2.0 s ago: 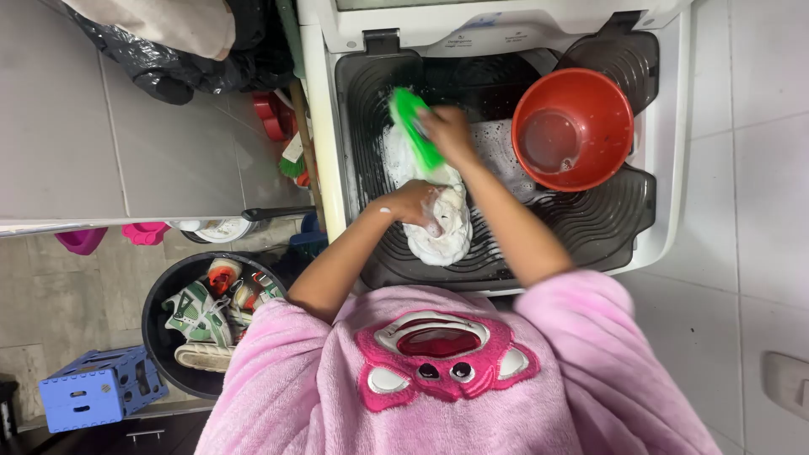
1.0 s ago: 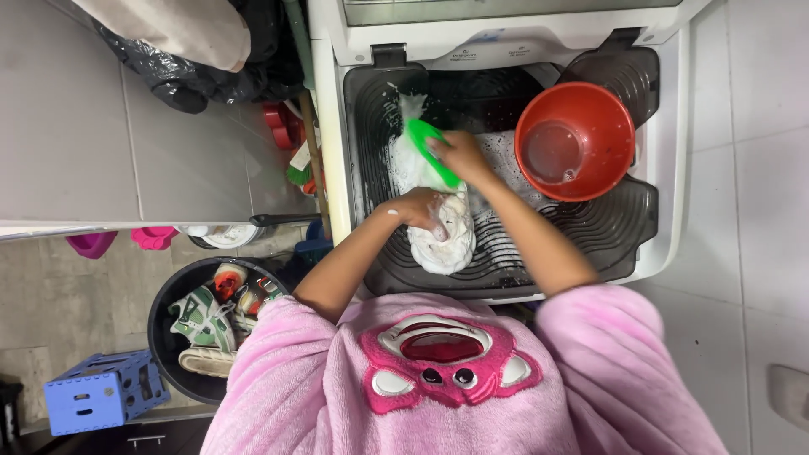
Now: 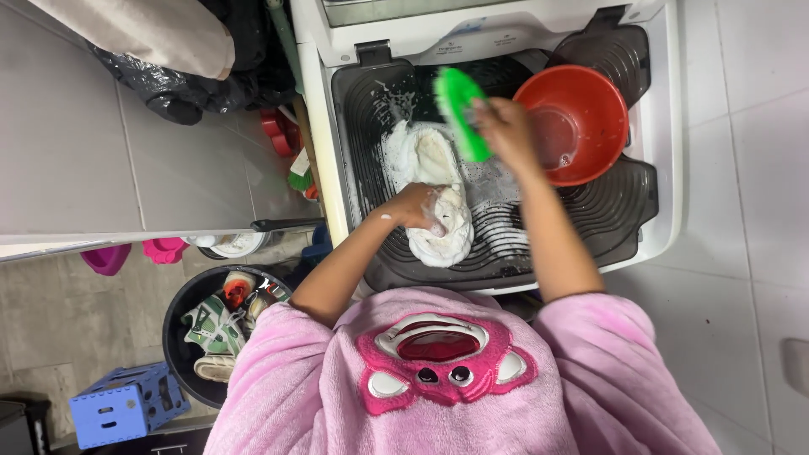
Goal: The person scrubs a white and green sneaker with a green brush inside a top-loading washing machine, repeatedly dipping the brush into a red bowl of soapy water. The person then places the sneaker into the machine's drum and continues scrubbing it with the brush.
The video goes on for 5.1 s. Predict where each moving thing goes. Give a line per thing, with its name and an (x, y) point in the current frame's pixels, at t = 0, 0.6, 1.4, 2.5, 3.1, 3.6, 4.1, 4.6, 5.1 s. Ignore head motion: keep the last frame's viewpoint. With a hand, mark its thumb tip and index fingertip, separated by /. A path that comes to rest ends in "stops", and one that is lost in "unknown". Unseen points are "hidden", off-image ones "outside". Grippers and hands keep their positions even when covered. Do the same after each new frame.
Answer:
green scrub brush: (461, 114) (550, 144) (542, 164) (271, 309) (270, 313) (247, 327) stops
red plastic bowl: (571, 125) (571, 125) (554, 146) (256, 298) (263, 315) (230, 334) stops
white sneaker: (434, 197) (450, 202) (436, 229) outside outside (118, 401) (158, 292) (246, 295) (188, 311)
left hand: (436, 219)/(445, 183) (454, 212)/(445, 170) (443, 241)/(422, 196) outside outside (128, 399)/(99, 397) (165, 305)/(132, 274) (245, 305)/(227, 261) (191, 321)/(164, 278)
right hand: (477, 99)/(474, 119) (549, 156)/(549, 148) (581, 184)/(585, 172) (315, 286)/(310, 282) (295, 309)/(299, 301) (269, 324)/(270, 319) (374, 274)/(365, 250) (463, 288)/(456, 276) (461, 303)/(456, 295)

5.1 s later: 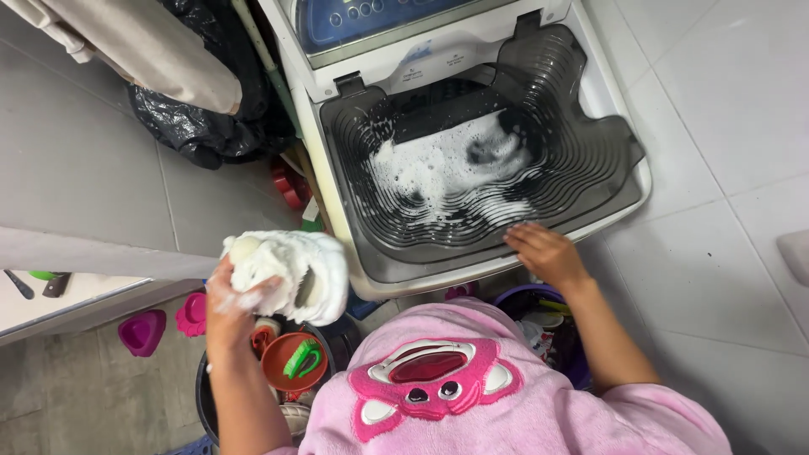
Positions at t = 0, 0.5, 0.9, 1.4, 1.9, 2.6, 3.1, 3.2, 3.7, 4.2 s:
green scrub brush: (302, 359) (302, 359) (302, 359) (302, 359) (302, 359) (302, 359) (302, 359) (302, 359) (302, 359) (349, 375)
red plastic bowl: (295, 361) (295, 361) (295, 361) (295, 361) (295, 361) (295, 361) (295, 361) (295, 361) (295, 361) (335, 379)
white sneaker: (288, 274) (342, 253) (452, 183) (452, 186) (457, 196) hidden hidden hidden hidden hidden
dark ribbed washboard lid: (474, 158) (500, 88) (463, 18) outside (478, 15) (498, 130) (467, 157) (492, 180) stops
left hand: (294, 278)/(265, 251) (330, 268)/(324, 221) (465, 184)/(444, 154) (467, 168)/(453, 174) (461, 162)/(454, 167) (286, 230)/(283, 213) (313, 264)/(309, 242) (299, 282)/(293, 260) (259, 453)/(250, 442) outside
right hand: (513, 246)/(507, 238) (583, 63)/(576, 52) outside outside outside (549, 222)/(537, 215) (512, 263)/(497, 252) (500, 267)/(488, 257) (403, 353)/(386, 349) (359, 357)/(349, 342)

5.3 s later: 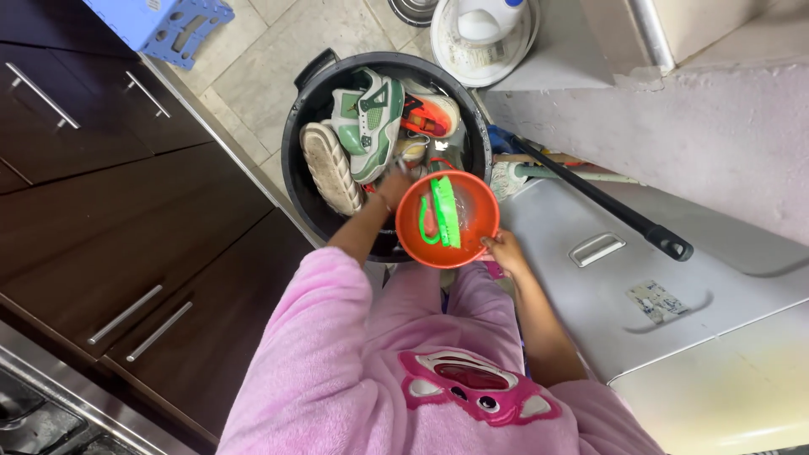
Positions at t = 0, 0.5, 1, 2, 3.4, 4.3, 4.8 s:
green scrub brush: (441, 212) (452, 213) (454, 211) (478, 189) (802, 400) outside (798, 393)
red plastic bowl: (447, 220) (460, 219) (461, 218) (488, 206) outside (808, 412) (808, 412)
green and white sneaker: (369, 124) (384, 120) (385, 120) (340, 83) outside outside outside
left hand: (412, 168)/(404, 167) (386, 84)/(373, 67) (388, 104)/(377, 106) (290, 91)/(299, 102) (780, 369)/(775, 366) outside outside
right hand: (483, 236)/(479, 230) (492, 246)/(487, 241) (491, 245)/(490, 239) (509, 241)/(507, 233) (773, 443)/(760, 428) (787, 383)/(797, 385) (777, 377)/(772, 371)

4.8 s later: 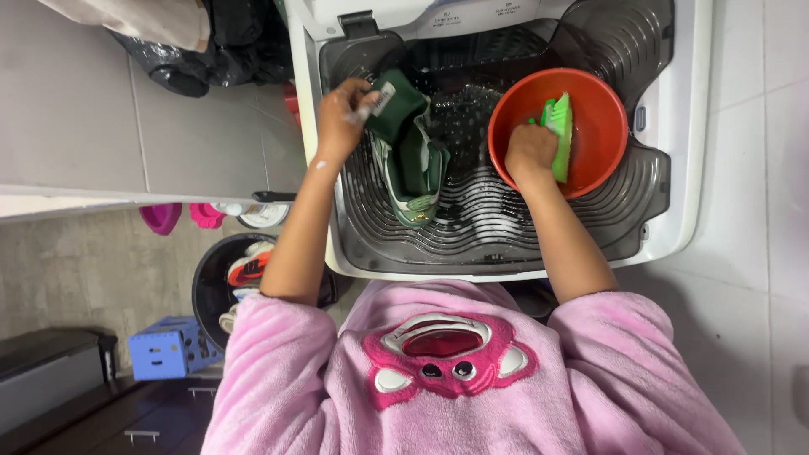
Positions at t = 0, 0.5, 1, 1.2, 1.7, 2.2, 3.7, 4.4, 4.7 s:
green scrub brush: (555, 134) (537, 144) (561, 141) (555, 170) (478, 207) (439, 204) (417, 146) (415, 143) (430, 185)
green and white sneaker: (408, 152) (405, 163) (404, 132) (389, 169) (402, 185) (414, 172) (406, 185) (411, 187) (401, 187)
left hand: (378, 97)/(368, 92) (391, 127)/(393, 125) (380, 78)/(385, 104) (349, 119)/(372, 167) (399, 240)/(407, 153) (405, 164)/(409, 159) (405, 148)/(417, 149) (398, 149)/(408, 150) (395, 150)/(406, 148)
right hand: (526, 148)/(525, 149) (529, 143)/(543, 144) (561, 152)/(567, 143) (562, 183)/(565, 176) (493, 215)/(494, 211) (460, 212)/(454, 210) (438, 143)/(443, 180) (439, 132)/(449, 170) (445, 183)/(459, 209)

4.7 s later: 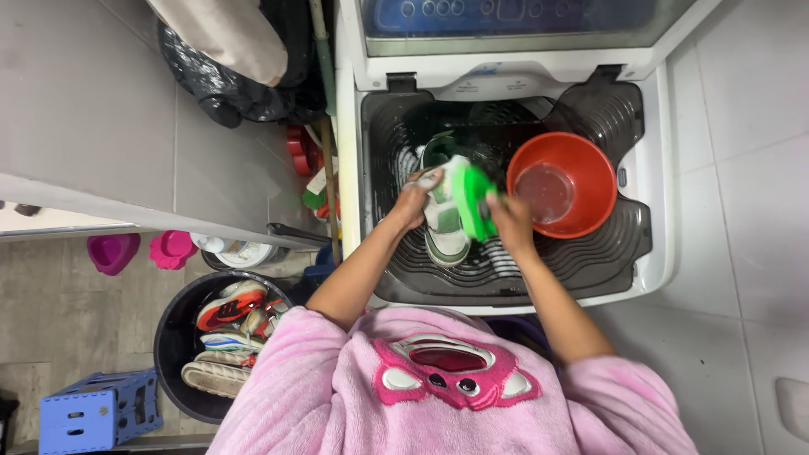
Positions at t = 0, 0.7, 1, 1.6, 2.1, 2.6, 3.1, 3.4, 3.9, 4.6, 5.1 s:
green scrub brush: (473, 200) (490, 148) (508, 157) (509, 167) (480, 158) (454, 178) (487, 171) (486, 174) (480, 177) (488, 169) (524, 173)
green and white sneaker: (442, 202) (451, 194) (454, 197) (455, 198) (455, 201) (463, 210) (456, 207) (455, 207) (460, 206) (455, 205) (456, 200)
left hand: (443, 167)/(447, 168) (472, 195)/(466, 175) (460, 184)/(455, 172) (459, 199)/(454, 175) (456, 196)/(456, 177) (451, 203)/(456, 183) (448, 203)/(454, 181) (459, 205)/(458, 180) (461, 210)/(462, 193) (461, 210)/(463, 197) (447, 194)/(444, 166)
right hand: (488, 198)/(498, 223) (522, 141)/(513, 173) (505, 166)/(519, 169) (528, 142)/(537, 175) (497, 149)/(502, 164) (469, 174)/(470, 190) (506, 160)/(510, 181) (505, 161)/(511, 183) (498, 170)/(503, 182) (510, 152)/(512, 174) (562, 159)/(554, 183)

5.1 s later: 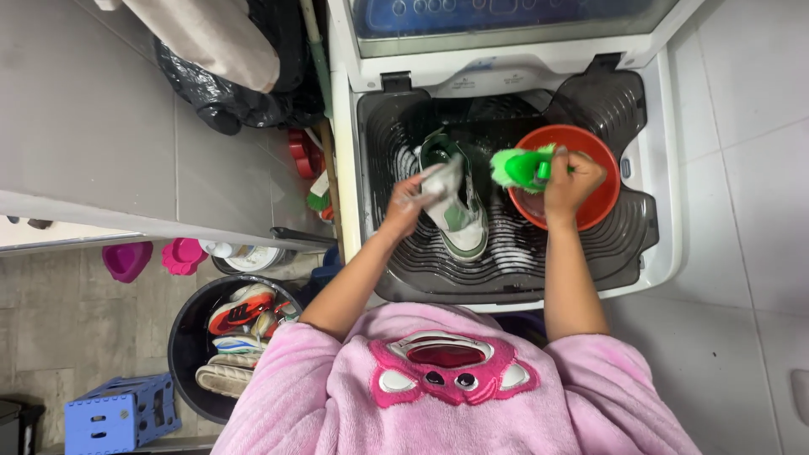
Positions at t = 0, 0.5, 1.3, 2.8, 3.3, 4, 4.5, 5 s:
green scrub brush: (522, 167) (509, 190) (529, 178) (473, 162) (484, 155) (486, 153) (457, 198) (460, 201)
left hand: (444, 191)/(441, 163) (438, 144)/(439, 145) (464, 185)/(458, 160) (460, 209)/(468, 177) (453, 227)/(471, 176) (435, 156)/(464, 171) (435, 160)/(460, 171) (440, 164)/(462, 172)
right hand: (559, 151)/(552, 177) (541, 169)/(539, 199) (567, 153)/(560, 183) (476, 148)/(488, 155) (482, 149)/(494, 157) (480, 148)/(495, 162) (441, 213)/(465, 222) (450, 223)/(473, 216)

